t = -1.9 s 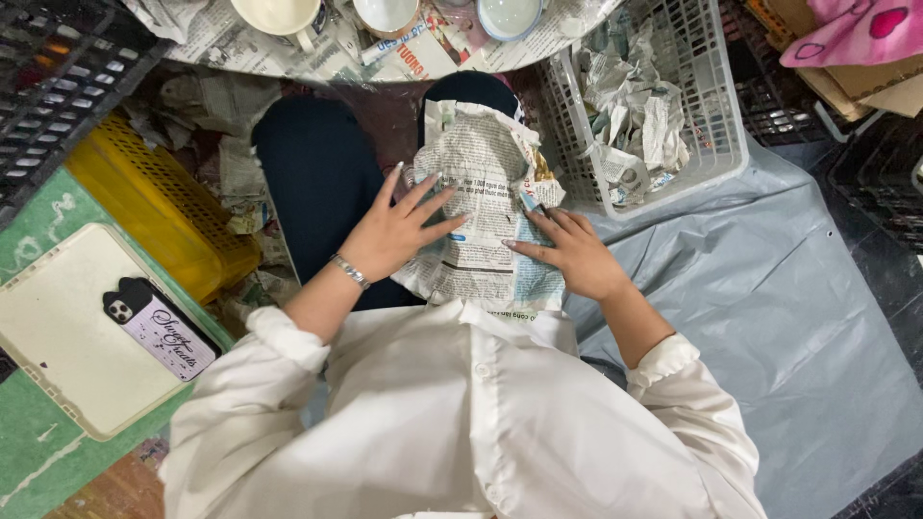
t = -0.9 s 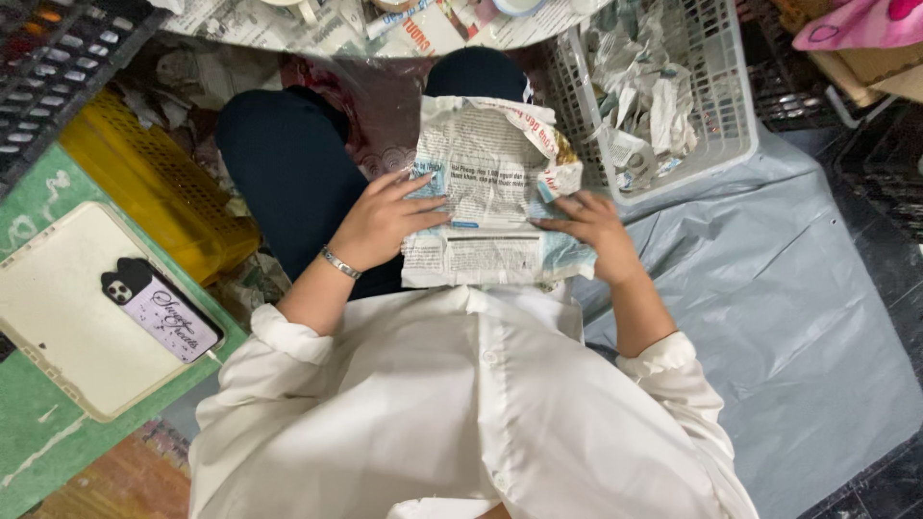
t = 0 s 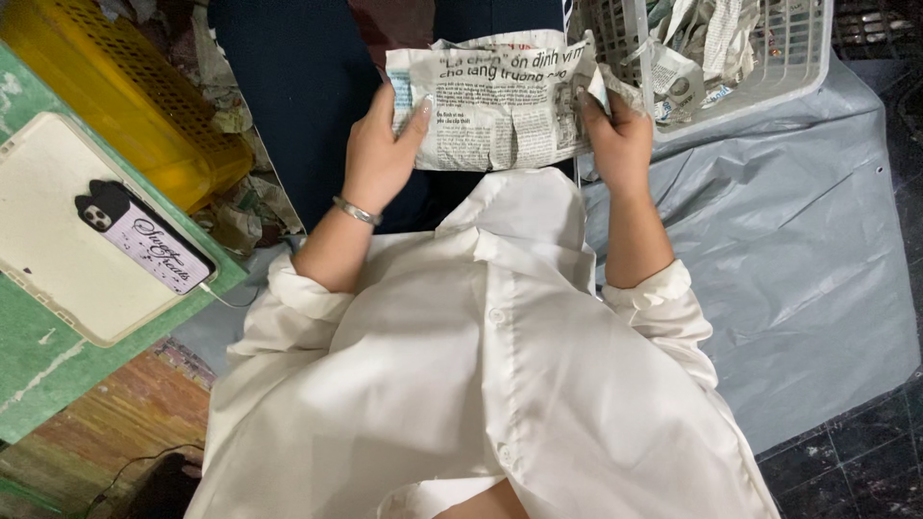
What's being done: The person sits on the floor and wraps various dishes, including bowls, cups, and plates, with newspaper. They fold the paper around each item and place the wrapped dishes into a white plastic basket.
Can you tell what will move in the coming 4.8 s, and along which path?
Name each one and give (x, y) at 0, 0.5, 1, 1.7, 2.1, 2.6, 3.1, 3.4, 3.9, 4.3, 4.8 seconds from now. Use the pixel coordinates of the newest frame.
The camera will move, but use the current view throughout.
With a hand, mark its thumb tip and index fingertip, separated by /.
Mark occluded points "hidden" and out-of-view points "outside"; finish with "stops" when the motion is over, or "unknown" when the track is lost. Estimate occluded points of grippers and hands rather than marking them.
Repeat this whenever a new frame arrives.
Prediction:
newspaper sheet with red headline: (493, 104) (519, 93) (493, 83) (523, 83) (483, 92) (463, 94) (483, 105) (485, 110) (487, 131) (514, 124) (494, 133)
left hand: (424, 106)/(407, 91) (546, 179)/(554, 107) (542, 140)/(539, 80) (542, 159)/(549, 99) (519, 161)/(518, 107) (417, 110)/(387, 60) (499, 136)/(495, 76) (501, 142)/(471, 69) (474, 126)/(446, 56) (503, 169)/(519, 151) (494, 177)/(499, 156)
right hand: (587, 103)/(588, 87) (587, 92)/(634, 29) (609, 139)/(587, 114) (618, 94)/(604, 76) (530, 163)/(516, 131) (474, 196)/(464, 156) (528, 160)/(532, 133) (520, 144)/(536, 138) (533, 158)/(547, 153) (558, 133)/(601, 92) (541, 177)/(534, 162)

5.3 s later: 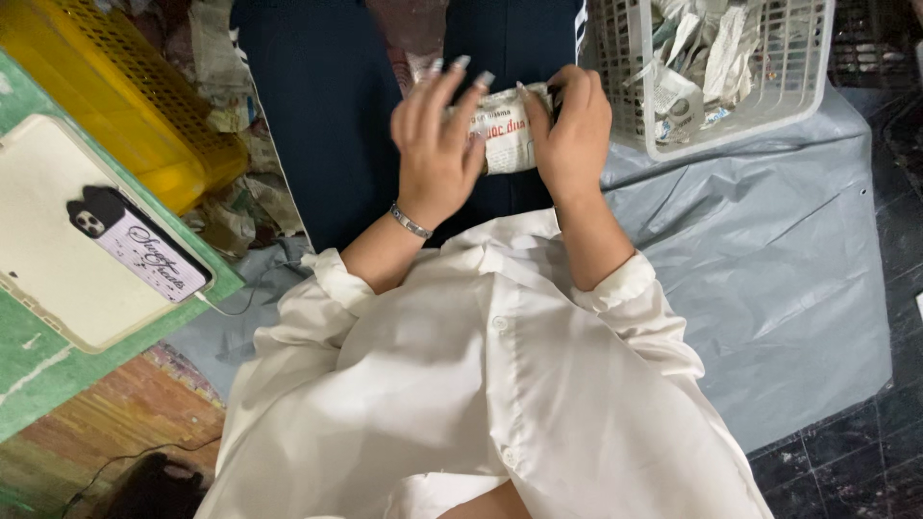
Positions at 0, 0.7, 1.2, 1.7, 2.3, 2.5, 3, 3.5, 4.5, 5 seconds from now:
newspaper sheet with red headline: (505, 130) outside outside outside outside outside outside outside outside outside
left hand: (496, 138)/(483, 88) (510, 65)/outside outside outside outside outside outside outside outside outside
right hand: (530, 98)/(557, 79) (533, 90)/(548, 58) outside outside outside outside outside outside outside unknown

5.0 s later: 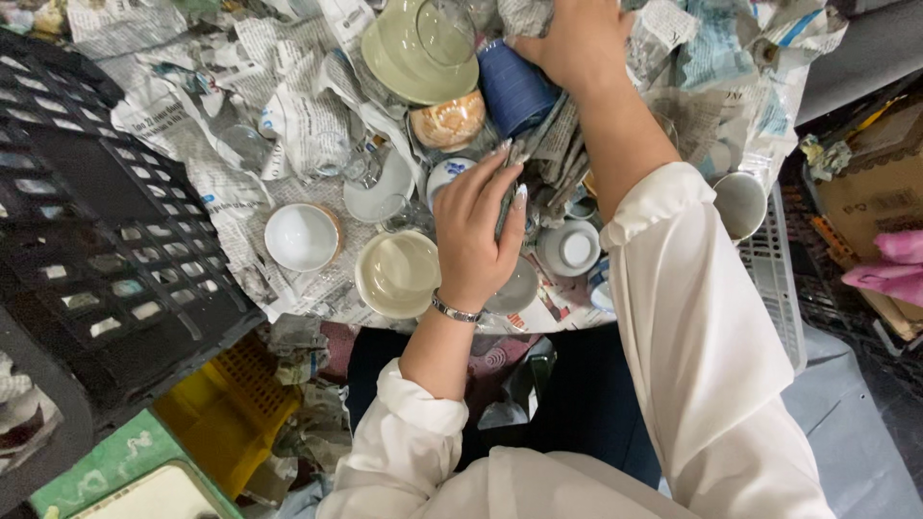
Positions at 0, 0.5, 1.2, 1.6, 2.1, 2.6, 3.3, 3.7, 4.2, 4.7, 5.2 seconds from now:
bunch of folded newspapers: (531, 151) (529, 133) (529, 105) (530, 88) hidden hidden hidden hidden hidden hidden hidden
crumpled newspaper with blue panel: hidden (556, 22) (512, 152) (489, 202) (508, 196) (498, 194) (472, 196) (483, 188) (483, 186) (420, 157) (461, 162)
shallow white dish: hidden hidden hidden hidden (506, 202) (504, 190) (582, 153) (619, 129) (609, 128) (616, 133) (607, 168)
left hand: (520, 199)/(515, 163) (509, 187)/(507, 155) (456, 208)/(494, 147) (398, 205)/(443, 170) (406, 198)/(443, 173) (394, 198)/(434, 165) (355, 196)/(367, 172) (351, 196)/(353, 176) (354, 198)/(347, 178) (307, 255)/(284, 214) (502, 301)/(482, 259)

